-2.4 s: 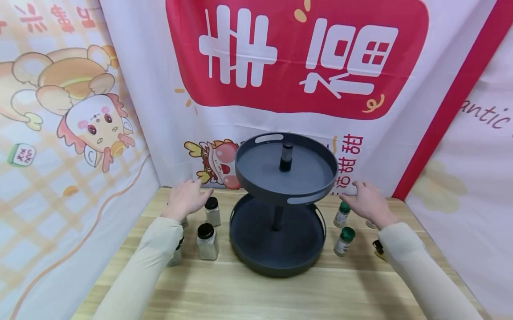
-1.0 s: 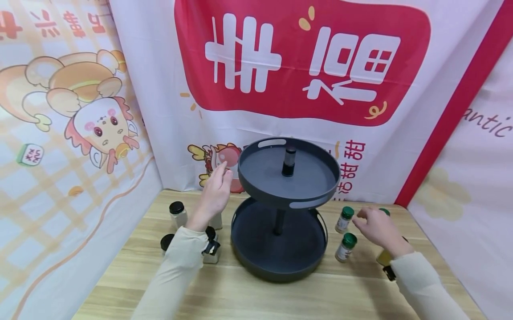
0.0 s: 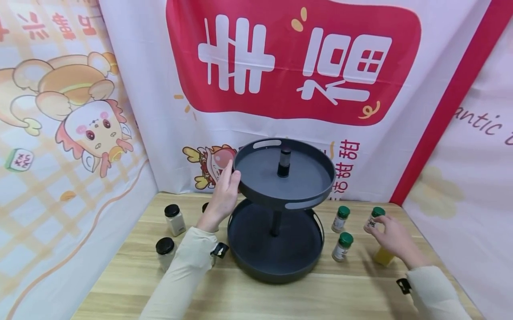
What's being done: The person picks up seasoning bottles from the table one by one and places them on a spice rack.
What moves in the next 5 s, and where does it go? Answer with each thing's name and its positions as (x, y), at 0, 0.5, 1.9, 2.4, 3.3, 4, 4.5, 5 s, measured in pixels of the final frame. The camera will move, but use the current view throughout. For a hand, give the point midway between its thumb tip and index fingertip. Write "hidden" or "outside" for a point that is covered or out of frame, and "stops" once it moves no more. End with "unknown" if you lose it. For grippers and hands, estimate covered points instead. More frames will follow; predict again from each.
black-lidded jar of yellow powder: (384, 256) (384, 256) (388, 251) (387, 251) (386, 243) (384, 228) (379, 217) (376, 201)
right hand: (363, 224) (375, 229) (382, 244) (381, 247) (382, 241) (379, 225) (374, 214) (370, 194)

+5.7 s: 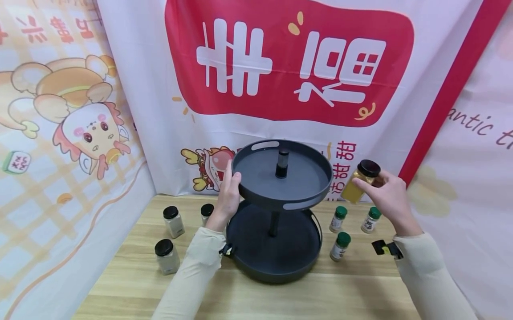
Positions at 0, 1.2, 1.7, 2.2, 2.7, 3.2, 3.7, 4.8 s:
black-lidded jar of yellow powder: (360, 181) (352, 161) (348, 154) (340, 151) (330, 149) (322, 152) (320, 156) (320, 161)
right hand: (353, 175) (345, 152) (342, 147) (334, 145) (323, 143) (316, 146) (313, 151) (314, 155)

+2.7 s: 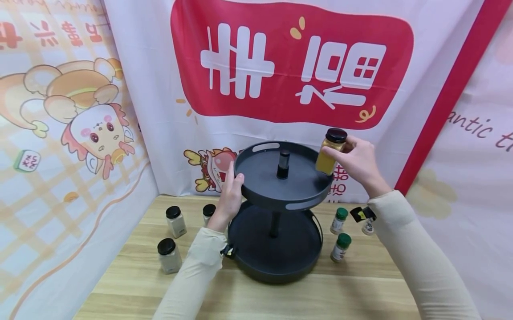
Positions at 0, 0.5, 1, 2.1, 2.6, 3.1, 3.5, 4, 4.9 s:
black-lidded jar of yellow powder: (330, 150) (323, 153) (321, 157) (323, 162) (324, 162) (324, 163) (324, 164) (325, 164) (322, 158)
right hand: (324, 145) (316, 147) (314, 152) (314, 156) (315, 157) (317, 158) (318, 159) (318, 159) (335, 173)

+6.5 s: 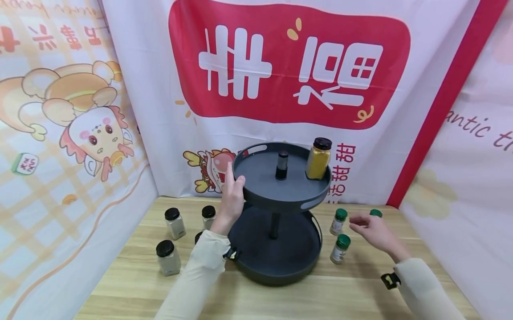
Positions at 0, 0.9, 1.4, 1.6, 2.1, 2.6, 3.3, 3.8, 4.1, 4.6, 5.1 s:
green-capped seasoning bottle: (340, 249) (340, 249) (340, 249) (340, 249) (340, 249) (340, 249) (342, 248) (345, 241) (348, 237) (352, 224) (353, 211)
right hand: (344, 221) (345, 240) (338, 243) (337, 242) (336, 243) (334, 244) (336, 241) (340, 235) (343, 232) (349, 220) (350, 207)

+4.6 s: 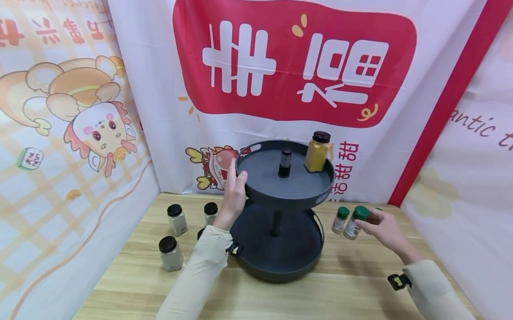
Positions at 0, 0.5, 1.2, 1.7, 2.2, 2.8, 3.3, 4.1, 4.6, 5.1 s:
green-capped seasoning bottle: (356, 223) (357, 210) (362, 192) (362, 179) (362, 169) (359, 161) (356, 157) (341, 156) (335, 156) (330, 160)
right hand: (352, 219) (353, 206) (358, 187) (357, 173) (359, 164) (356, 153) (352, 148) (337, 148) (331, 148) (326, 154)

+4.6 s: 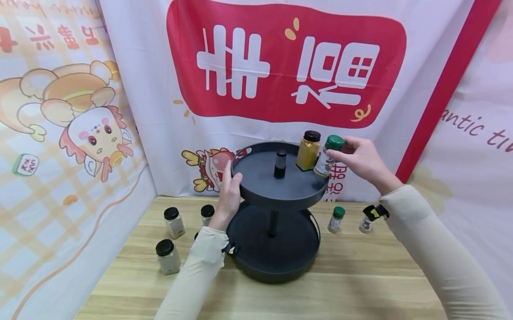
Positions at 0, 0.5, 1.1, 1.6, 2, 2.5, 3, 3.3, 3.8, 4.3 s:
green-capped seasoning bottle: (329, 156) (324, 161) (322, 165) stops
right hand: (324, 149) (320, 155) (318, 159) (315, 160) (318, 160) (318, 160) (326, 158) (340, 167) (356, 188) (365, 201)

